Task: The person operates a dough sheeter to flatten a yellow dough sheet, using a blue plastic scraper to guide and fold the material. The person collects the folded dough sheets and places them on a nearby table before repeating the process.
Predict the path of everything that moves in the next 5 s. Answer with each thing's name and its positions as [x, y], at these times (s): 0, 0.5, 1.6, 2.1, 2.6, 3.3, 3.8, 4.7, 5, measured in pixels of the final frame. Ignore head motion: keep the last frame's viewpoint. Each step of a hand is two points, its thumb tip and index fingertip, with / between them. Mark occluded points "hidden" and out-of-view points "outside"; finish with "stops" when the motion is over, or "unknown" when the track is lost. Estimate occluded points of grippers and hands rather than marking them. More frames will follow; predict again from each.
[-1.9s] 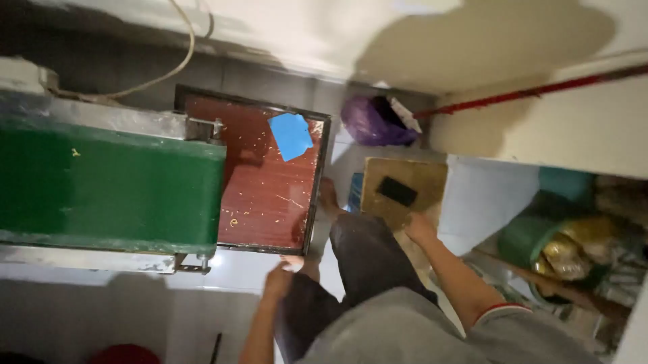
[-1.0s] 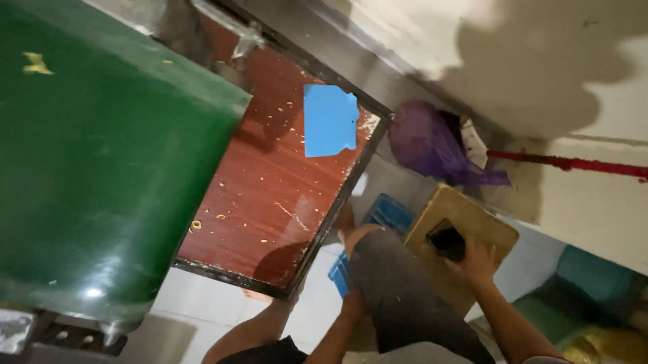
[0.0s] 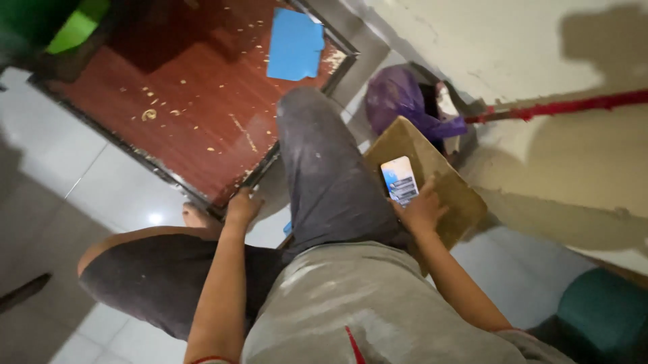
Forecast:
blue plastic scraper: [295, 45] [295, 45] hidden [225, 82] [237, 16] [254, 44] [229, 65] [306, 46] [304, 64]
left hand: [262, 198]/[253, 193] [242, 154]/[192, 160] [249, 114]/[206, 92] [253, 130]/[205, 111] [201, 99]/[161, 87] [260, 141]/[217, 124] [257, 135]/[216, 124] [215, 117]/[164, 115] [240, 125]/[209, 116]
right hand: [390, 202]/[435, 177] [317, 82]/[345, 54] outside [237, 86]/[224, 85] [246, 32]/[232, 16] [273, 55]/[261, 46] [248, 68]/[229, 65] [309, 54]/[312, 44] [310, 69]/[314, 61]

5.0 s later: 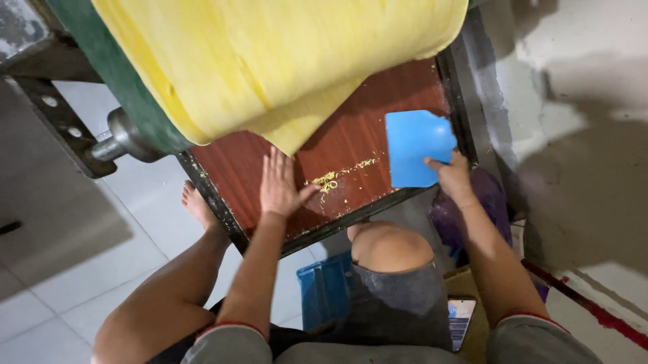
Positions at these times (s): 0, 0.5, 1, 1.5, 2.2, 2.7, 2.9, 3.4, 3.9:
blue plastic scraper: [418, 148] [390, 162] [410, 154] [356, 145] [421, 148] [355, 155] [340, 172] [365, 177] [388, 179]
yellow dough sheet: [278, 63] [278, 64] [272, 65] [287, 53] [300, 55] [295, 66] [295, 66] [295, 66] [278, 61]
left hand: [324, 190]/[290, 155] [293, 136]/[282, 142] [340, 197]/[317, 163] [309, 129]/[314, 111] [303, 142]/[293, 138] [307, 164]/[279, 145] [316, 165]/[284, 145] [339, 180]/[329, 159] [312, 136]/[312, 121]
right hand: [423, 160]/[430, 150] [391, 172]/[400, 166] [412, 168]/[420, 162] [358, 152]/[364, 137] [422, 157]/[431, 154] [359, 151]/[365, 141] [345, 164]/[350, 154] [367, 184]/[373, 172] [407, 199]/[405, 180]

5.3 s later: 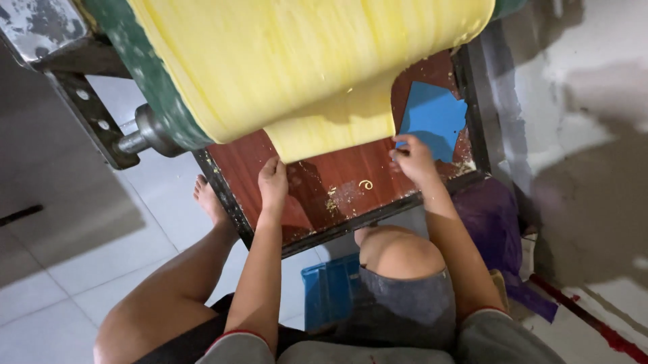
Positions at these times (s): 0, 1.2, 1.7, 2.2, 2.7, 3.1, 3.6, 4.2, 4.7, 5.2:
yellow dough sheet: [309, 71] [310, 61] [317, 49] [328, 51] [320, 49] [321, 41] [320, 52] [328, 51] [333, 54] [338, 64]
left hand: [285, 161]/[292, 159] [336, 211]/[342, 202] [304, 173]/[302, 164] [311, 151]/[307, 148] [285, 125]/[275, 136] [282, 125]/[273, 135] [280, 126]/[250, 158] [280, 130]/[276, 116] [283, 138]/[280, 141] [302, 151]/[290, 158]
right hand: [391, 153]/[393, 139] [357, 129]/[352, 128] [379, 106]/[397, 90] [393, 102]/[423, 60] [398, 85]/[411, 90] [372, 88]/[383, 76] [430, 67]/[451, 52] [417, 72]/[437, 53] [399, 86]/[407, 77] [391, 110]/[409, 117]

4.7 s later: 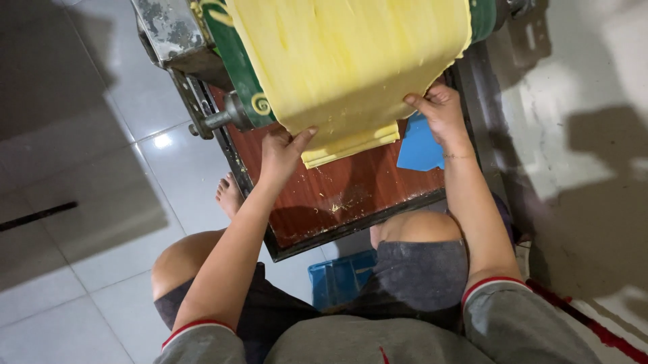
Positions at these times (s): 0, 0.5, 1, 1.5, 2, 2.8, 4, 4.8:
yellow dough sheet: [349, 73] [351, 83] [352, 85] [352, 84] [349, 84] [348, 85] [347, 92] [349, 91]
left hand: [306, 137]/[303, 141] [319, 153]/[308, 161] [316, 168]/[309, 172] [316, 170]/[311, 175] [297, 155]/[266, 135] [316, 124]/[315, 128] [317, 166]/[307, 172] [305, 154]/[293, 155]
right hand: [402, 97]/[408, 90] [395, 120]/[409, 127] [391, 135]/[400, 135] [387, 140]/[398, 137] [397, 121]/[408, 112] [415, 94]/[423, 85] [391, 139]/[402, 142] [377, 122]/[395, 107]

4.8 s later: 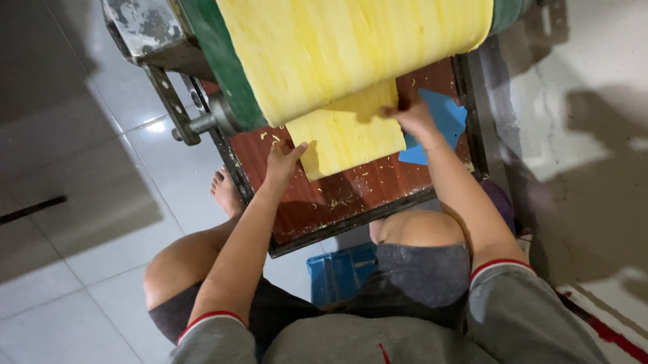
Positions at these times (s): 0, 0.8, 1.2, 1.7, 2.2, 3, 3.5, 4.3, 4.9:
left hand: [302, 145]/[289, 146] [316, 148]/[297, 145] [313, 120]/[297, 140] [312, 158]/[306, 167] [323, 191]/[310, 193] [328, 183]/[320, 191] [320, 186]/[314, 188] [306, 134]/[296, 116] [303, 139]/[303, 143]
right hand: [379, 111]/[398, 94] [381, 112]/[401, 99] [423, 73]/[439, 53] [406, 120]/[412, 117] [399, 141]/[406, 140] [394, 151]/[410, 152] [393, 149]/[409, 151] [421, 83]/[431, 61] [411, 102]/[416, 97]

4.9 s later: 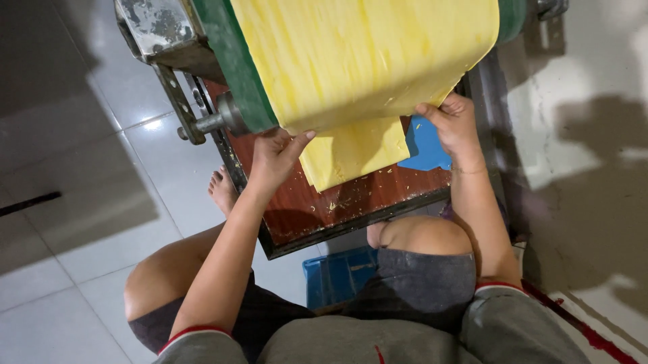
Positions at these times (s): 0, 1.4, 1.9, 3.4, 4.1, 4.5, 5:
yellow dough sheet: [362, 81] [357, 89] [355, 88] [373, 88] [380, 92] stops
left hand: [305, 139]/[305, 143] [326, 187]/[312, 191] [326, 186]/[311, 190] [308, 151]/[306, 153] [324, 176]/[308, 184] [326, 182]/[312, 189] [326, 183]/[313, 186]
right hand: [413, 106]/[417, 102] [393, 162]/[405, 162] [393, 163]/[410, 163] [411, 115]/[417, 108] [406, 145]/[410, 142] [399, 154]/[406, 152] [395, 155]/[409, 159]

